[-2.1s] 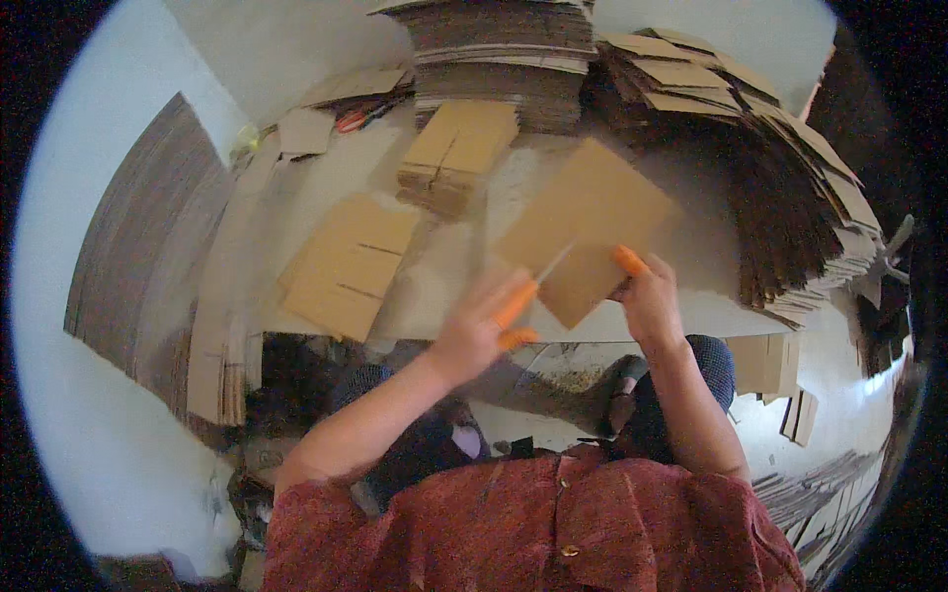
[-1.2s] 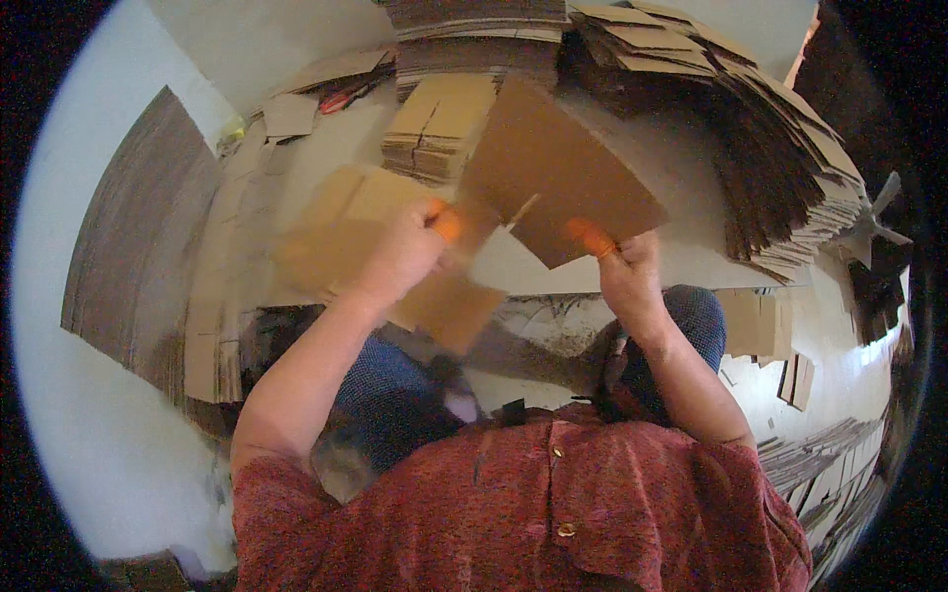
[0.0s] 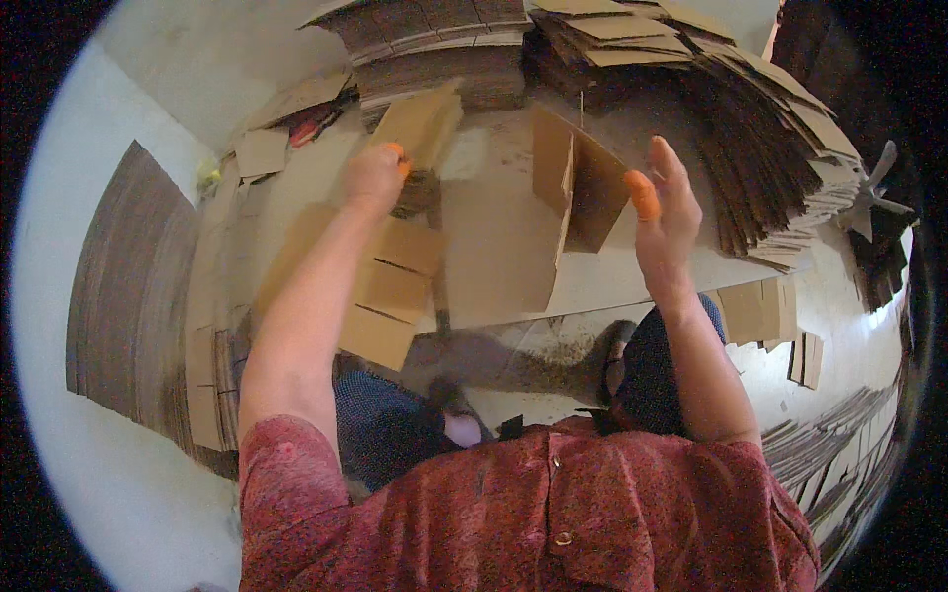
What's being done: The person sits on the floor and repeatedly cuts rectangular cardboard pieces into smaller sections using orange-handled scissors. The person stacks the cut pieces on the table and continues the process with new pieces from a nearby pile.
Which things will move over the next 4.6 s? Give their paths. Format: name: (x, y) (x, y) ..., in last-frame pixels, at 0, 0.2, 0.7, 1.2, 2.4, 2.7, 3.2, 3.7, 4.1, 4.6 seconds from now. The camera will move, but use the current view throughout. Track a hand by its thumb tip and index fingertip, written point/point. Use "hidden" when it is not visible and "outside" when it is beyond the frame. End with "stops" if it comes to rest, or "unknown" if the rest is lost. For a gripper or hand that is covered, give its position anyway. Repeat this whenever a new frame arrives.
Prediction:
single-slot cardboard piece: (584, 178) (584, 178) (584, 178) (584, 178) (620, 189) (627, 196) (621, 64) outside (588, 10) (588, 10)
single-slot cardboard piece: (415, 130) (407, 134) (419, 143) (642, 97) (577, 239) (584, 250) (617, 171) hidden hidden hidden
single-slot cardboard piece: hidden hidden hidden (435, 146) (435, 146) (435, 146) (435, 146) (437, 142) (494, 205) (399, 122)
left hand: (410, 168)/(403, 161) (407, 165)/(399, 160) (397, 155)/(397, 146) (558, 270)/(535, 232) (545, 281)/(532, 284) (489, 246)/(518, 208) (585, 262)/(567, 190) (456, 198)/(451, 163) (483, 261)/(493, 234) (405, 167)/(412, 145)
right hand: (624, 179)/(646, 148) (644, 163)/(639, 129) (546, 124)/(529, 129) (671, 130)/(657, 114) (594, 280)/(595, 270) (675, 228)/(705, 192) (675, 219)/(664, 165) (580, 19)/outside (561, 188)/(544, 202) (551, 196)/(530, 203)

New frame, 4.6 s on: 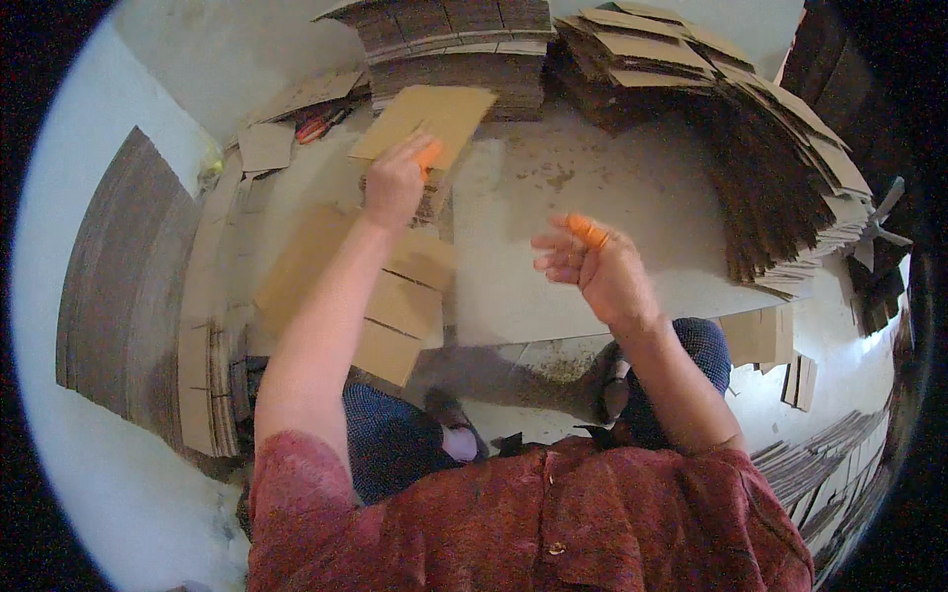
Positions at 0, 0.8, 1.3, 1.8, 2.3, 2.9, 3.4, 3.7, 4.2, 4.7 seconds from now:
single-slot cardboard piece: (425, 126) (585, 243) (600, 232) (547, 263) (596, 199) (617, 259) (641, 238) (654, 226) (673, 208) (696, 247)
double-slot cardboard piece: (385, 303) (369, 289) (434, 337) (499, 332) (534, 224) (538, 245) (541, 269) (555, 282) (564, 279) (574, 291)
single-slot cardboard piece: hidden (420, 144) (420, 144) (420, 144) (420, 141) (605, 160) (665, 152) (608, 207) (601, 210) (621, 233)
left hand: (427, 173)/(435, 151) (452, 336)/(415, 286) (437, 313)/(429, 307) (498, 280)/(492, 271) (443, 182)/(421, 158) (526, 220)/(539, 170) (516, 267)/(509, 255) (529, 286)/(527, 276) (537, 286)/(533, 271) (537, 294)/(540, 279)
right hand: (579, 219)/(555, 223) (603, 268)/(598, 264) (609, 318)/(609, 289) (577, 304)/(576, 302) (601, 247)/(611, 239) (650, 134)/(617, 128) (688, 227)/(692, 245) (639, 268)/(640, 270) (628, 272)/(633, 277) (650, 297)/(652, 299)

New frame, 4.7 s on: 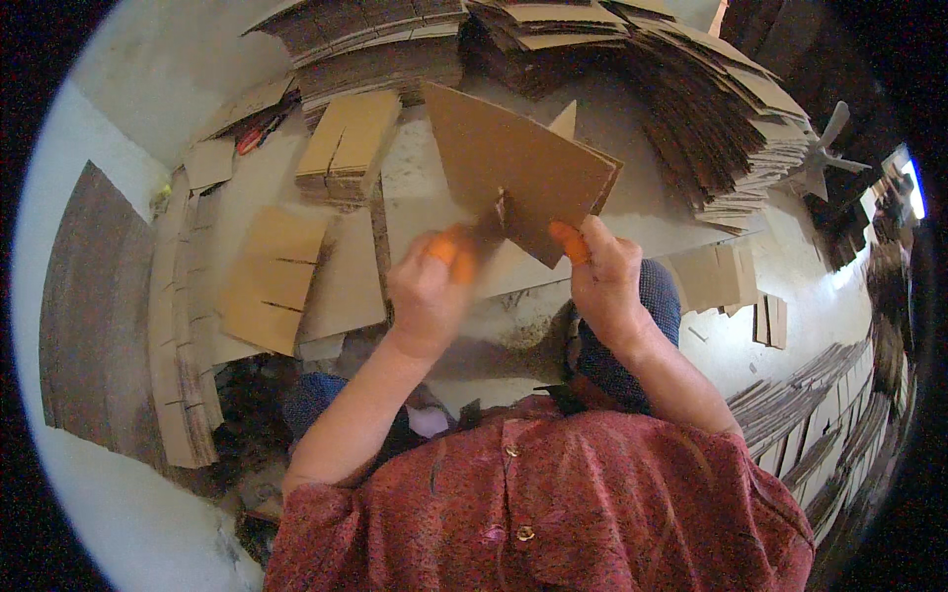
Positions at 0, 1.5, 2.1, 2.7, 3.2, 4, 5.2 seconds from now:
single-slot cardboard piece: (514, 170) outside outside hidden hidden hidden hidden
single-slot cardboard piece: (348, 135) (348, 128) (334, 128) (478, 211) (459, 179) (474, 212) hidden
double-slot cardboard piece: (274, 278) (274, 278) (274, 278) (261, 271) (268, 266) (420, 246) (469, 209)
single-slot cardboard piece: hidden hidden hidden (347, 136) (347, 136) (347, 136) (573, 112)
left hand: (458, 250)/(457, 234) (356, 178)/(358, 151) (359, 162)/(364, 144) (302, 281)/(291, 279) (312, 230)/(308, 237) (415, 185)/(423, 202) (486, 217)/(475, 156)
right hand: (568, 234)/(570, 235) outside (471, 173)/(458, 184) (511, 246)/(511, 242) (493, 242)/(484, 229) (505, 240)/(520, 243) (609, 143)/(599, 134)

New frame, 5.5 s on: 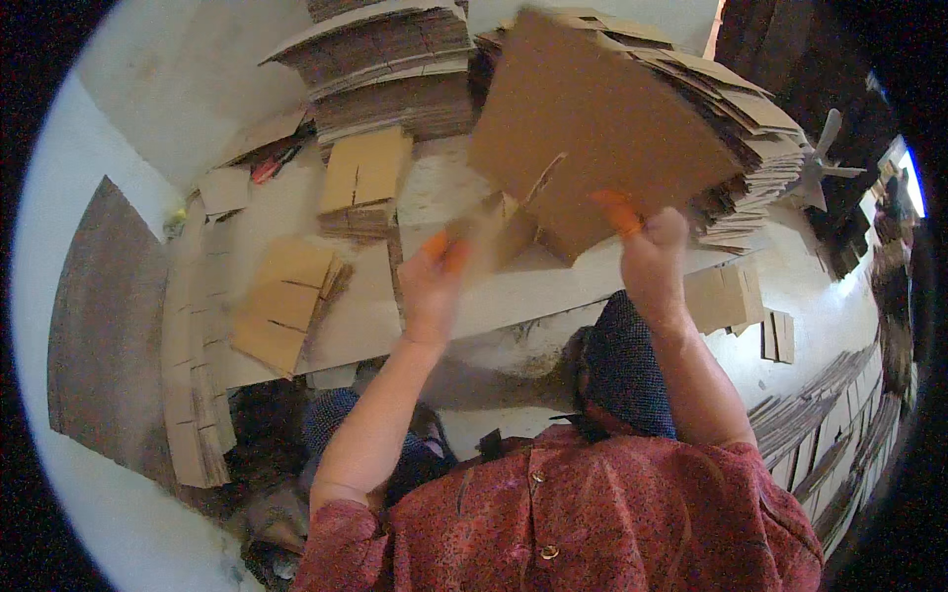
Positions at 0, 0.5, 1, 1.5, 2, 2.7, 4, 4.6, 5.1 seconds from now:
double-slot cardboard piece: (496, 234) (508, 234) (538, 204) hidden hidden hidden hidden hidden hidden
single-slot cardboard piece: (592, 133) (533, 209) (541, 237) (585, 127) (552, 31) (560, 40) stops
single-slot cardboard piece: (363, 169) (363, 169) (363, 169) (363, 169) (369, 167) (488, 221) (486, 226) (539, 220) (549, 201)
double-slot cardboard piece: (283, 303) (283, 303) (283, 303) (283, 303) (283, 303) (283, 303) (362, 304) (494, 243) (503, 227)
single-slot cardboard piece: hidden hidden hidden hidden hidden (361, 172) (361, 172) (367, 167) (377, 160)
left hand: (471, 251)/(462, 232) (493, 260)/(489, 249) (470, 242)/(510, 203) (518, 264)/(497, 209) (385, 215)/(382, 190) (433, 309)/(422, 270) (408, 276)/(402, 284) (384, 207)/(366, 178) (378, 184)/(373, 183)
right hand: (602, 205)/(595, 200) (560, 248)/(558, 246) (629, 197)/(632, 176) (642, 205)/(633, 149) (525, 51)/(544, 33) (525, 244)/(520, 238) (512, 281)/(503, 263) (549, 238)/(556, 240) (611, 197)/(618, 170)

